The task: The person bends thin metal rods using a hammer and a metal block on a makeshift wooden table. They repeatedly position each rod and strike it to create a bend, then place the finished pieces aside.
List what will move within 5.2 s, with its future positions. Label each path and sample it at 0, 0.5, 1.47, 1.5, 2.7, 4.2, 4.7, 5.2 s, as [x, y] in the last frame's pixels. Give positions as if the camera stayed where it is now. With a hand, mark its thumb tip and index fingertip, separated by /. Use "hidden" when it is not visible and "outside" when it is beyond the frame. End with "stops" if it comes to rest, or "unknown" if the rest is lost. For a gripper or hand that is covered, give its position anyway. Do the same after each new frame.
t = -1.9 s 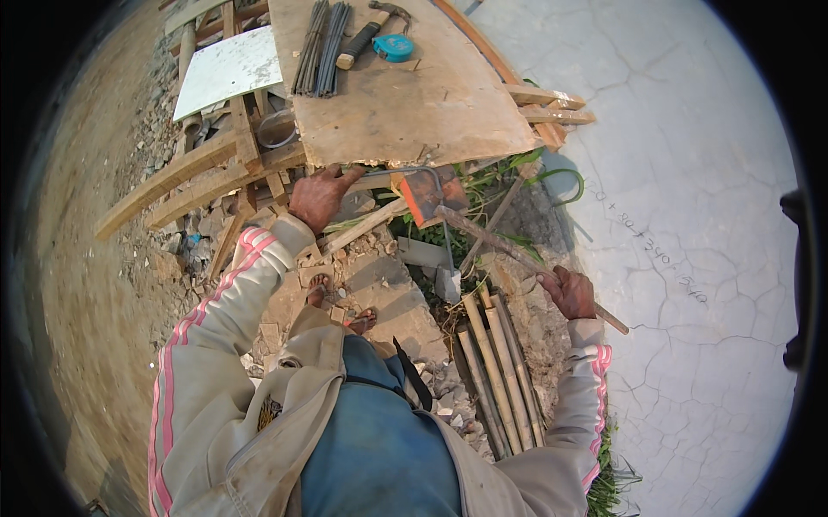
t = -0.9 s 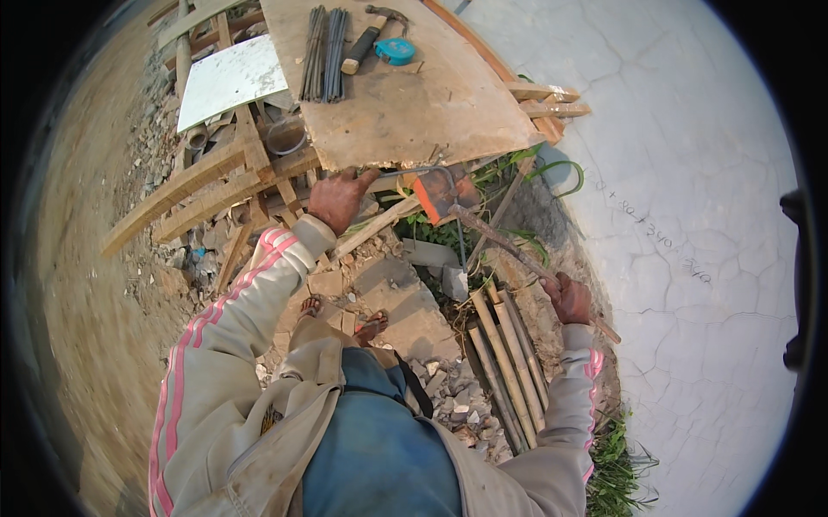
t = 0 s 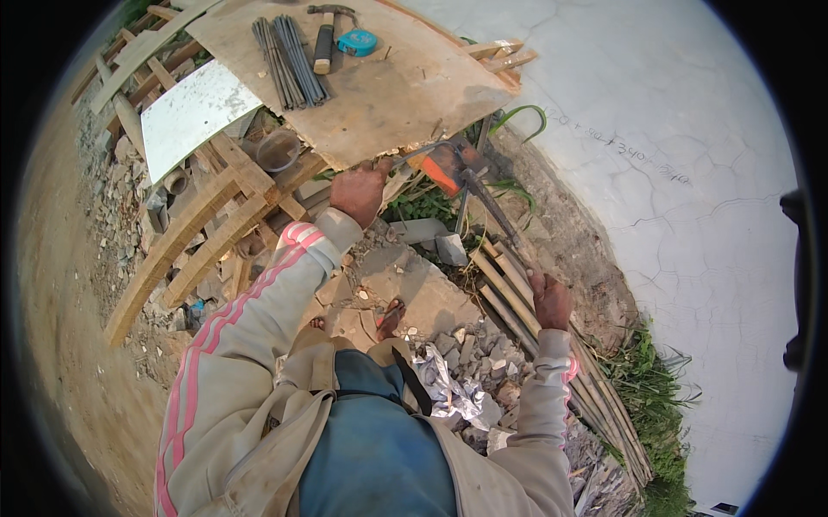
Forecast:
long rusty rebar bending lever: [520, 246] [516, 270] [497, 300] [496, 302] [460, 317] [517, 227] [504, 200] [434, 179]
thin bent steel rod: [449, 145] [455, 143] [452, 147] [453, 146] [456, 147] [448, 156] [454, 161] [447, 138]
left hand: [375, 180]/[386, 162] [386, 172]/[392, 165] [383, 173]/[387, 163] [383, 173]/[388, 163] [396, 166]/[395, 166] [406, 222]/[402, 227] [425, 232]/[426, 237] [423, 141]/[422, 160]
right hand: [529, 272]/[542, 288] [515, 289]/[526, 306] [519, 389]/[515, 409] [514, 392]/[509, 413] [447, 405]/[436, 427] [478, 237]/[470, 241] [465, 216]/[458, 217] [452, 204]/[456, 187]

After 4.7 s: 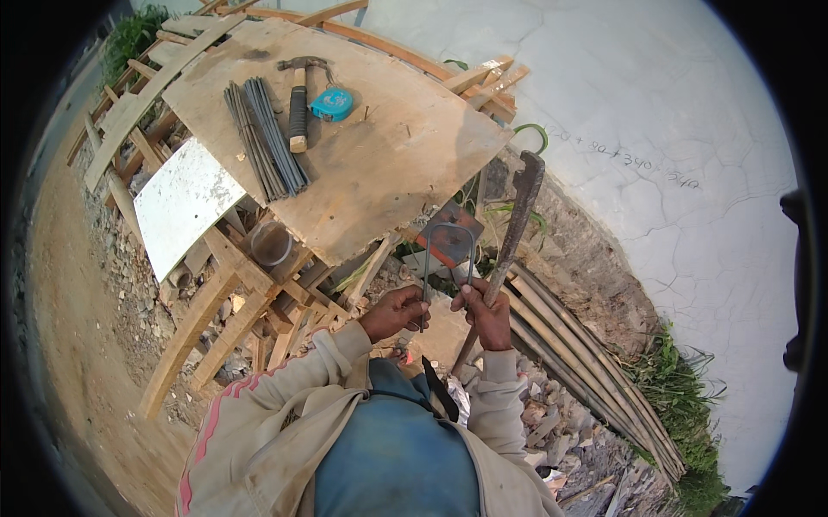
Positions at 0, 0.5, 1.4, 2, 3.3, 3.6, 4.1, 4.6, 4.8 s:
long rusty rebar bending lever: [505, 262] [430, 253] [464, 261] [516, 259] [488, 243] [503, 251] [507, 254] [524, 281] [524, 279]
thin bent steel rod: [450, 225] [439, 208] [419, 217] [420, 206] stops
left hand: [428, 304]/[430, 305] [413, 218]/[416, 233] [405, 227]/[406, 214] [406, 233]/[407, 218] [403, 217]/[410, 241] [403, 220]/[406, 235] [402, 218]/[411, 235] stops
right hand: [465, 286]/[459, 283] [450, 279]/[453, 261] [473, 305]/[476, 293] [525, 298]/[531, 303] [481, 262]/[488, 270] [498, 270]/[499, 274] [504, 279]/[506, 281] [524, 317]/[526, 321] [522, 316]/[527, 322]

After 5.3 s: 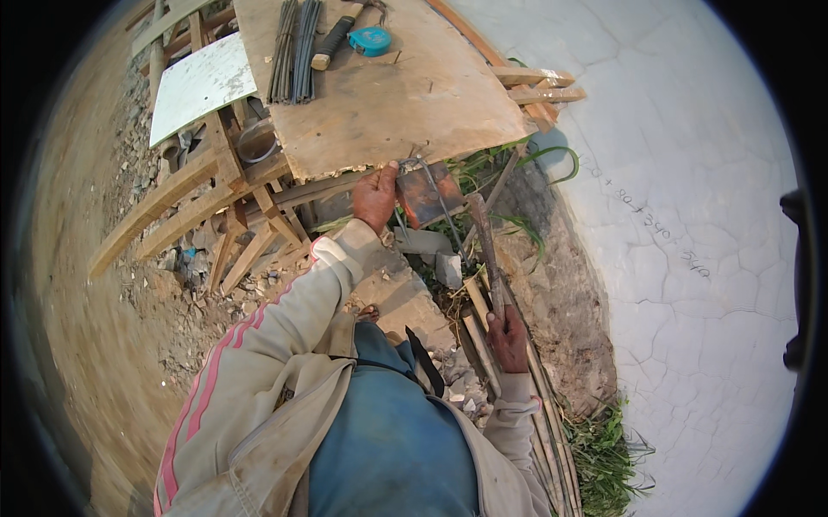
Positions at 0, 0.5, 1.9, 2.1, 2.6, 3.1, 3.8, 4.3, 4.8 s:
long rusty rebar bending lever: [493, 274] [491, 263] [527, 253] [527, 252] [532, 256] [525, 254] [528, 264] [536, 265] [516, 282]
right hand: [489, 315]/[495, 322] [498, 297]/[507, 307] [525, 263]/[548, 267] [525, 263]/[546, 267] [527, 266]/[546, 269] [520, 266]/[541, 268] [519, 271]/[542, 276] [574, 296]/[589, 314] [552, 326]/[565, 343]

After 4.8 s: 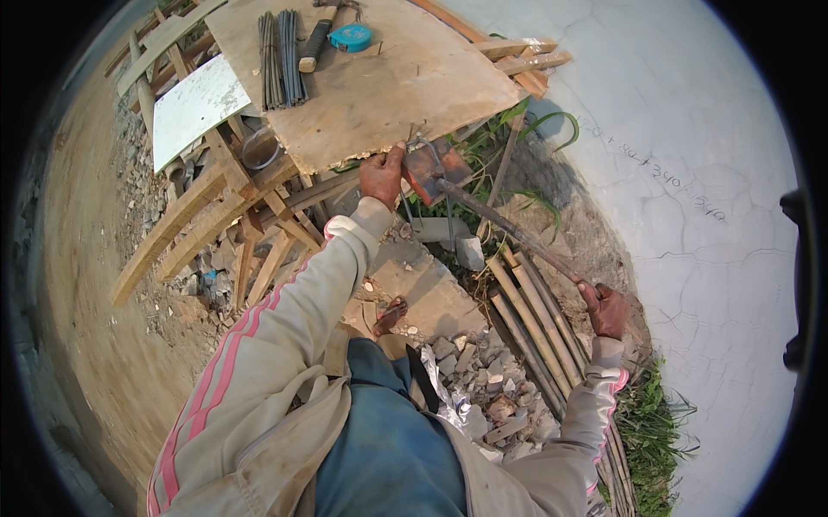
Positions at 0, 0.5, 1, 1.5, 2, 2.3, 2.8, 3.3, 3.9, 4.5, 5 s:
long rusty rebar bending lever: [536, 247] [498, 292] [498, 308] [480, 319] [483, 316] [478, 310] [478, 323] [483, 317] [485, 316] [469, 319] [422, 333]
thin bent steel rod: [420, 141] [430, 144] [439, 146] [445, 148] [436, 148] [434, 144] [438, 149] stops
left hand: [400, 145]/[401, 169] [404, 145]/[408, 170] [420, 152]/[414, 178] [423, 150]/[422, 176] [411, 155]/[417, 172] [406, 153]/[413, 172] [411, 156]/[417, 176] stops
right hand: [578, 286]/[594, 302] [514, 349]/[522, 372] [504, 359]/[507, 383] [471, 376]/[477, 399] [478, 378]/[489, 397] [471, 377]/[480, 396] [470, 384]/[481, 398] [475, 379]/[487, 393] [477, 380]/[490, 396] [458, 380]/[470, 394] [394, 380]/[397, 405]

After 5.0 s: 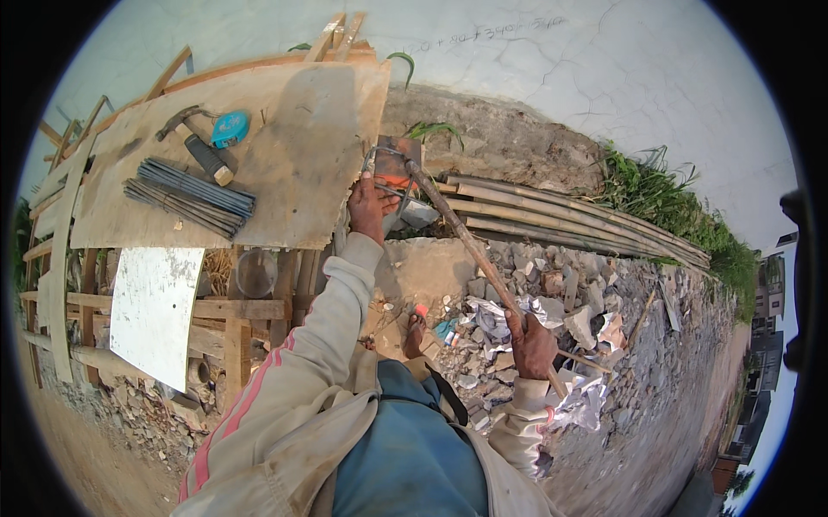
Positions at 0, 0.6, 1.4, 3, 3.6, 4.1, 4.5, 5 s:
long rusty rebar bending lever: [489, 270] [499, 258] [496, 272] [446, 130] [400, 123] [463, 162] [490, 178] [488, 154]
thin bent steel rod: [376, 151] [378, 151] [380, 150] [393, 159] [384, 178] stops
left hand: [366, 173]/[382, 183] [373, 175]/[386, 184] [374, 172]/[384, 177] [367, 172]/[375, 172] [358, 192]/[373, 198] [354, 185]/[368, 192] stops
right hand: [511, 313]/[525, 327] [522, 299]/[537, 311] [510, 309]/[527, 328] [429, 168]/[432, 174] [420, 153]/[429, 156] [498, 194]/[499, 200] [529, 195]/[538, 199] [516, 153]/[529, 154]

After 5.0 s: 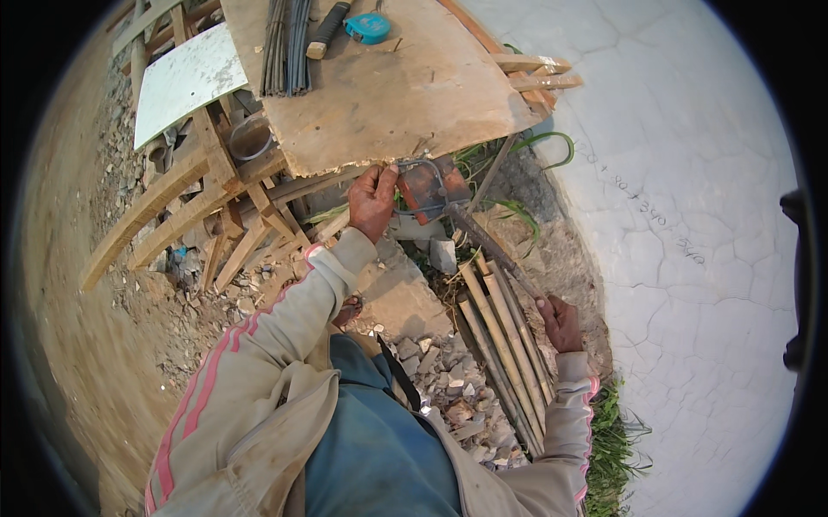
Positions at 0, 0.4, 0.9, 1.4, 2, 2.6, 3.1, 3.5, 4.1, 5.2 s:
long rusty rebar bending lever: [520, 275] [540, 260] [530, 255] [528, 259] [471, 308] [452, 335] [411, 340] [410, 353] [371, 358] [484, 301]
left hand: [392, 168]/[395, 186] [392, 168]/[394, 186] [390, 168]/[389, 189] [391, 166]/[391, 186] [391, 166]/[394, 184] [405, 175]/[409, 188] [414, 179]/[420, 192] [412, 183]/[418, 191] [413, 183]/[419, 189] [422, 152]/[426, 153]
right hand: [539, 302]/[548, 316] [551, 273]/[567, 282] [544, 270]/[557, 275] [538, 276]/[555, 278] [476, 343]/[483, 353] [437, 381]/[435, 399] [386, 380]/[387, 387] [381, 435]/[363, 442] [329, 418]/[323, 431] [428, 372]/[425, 389]

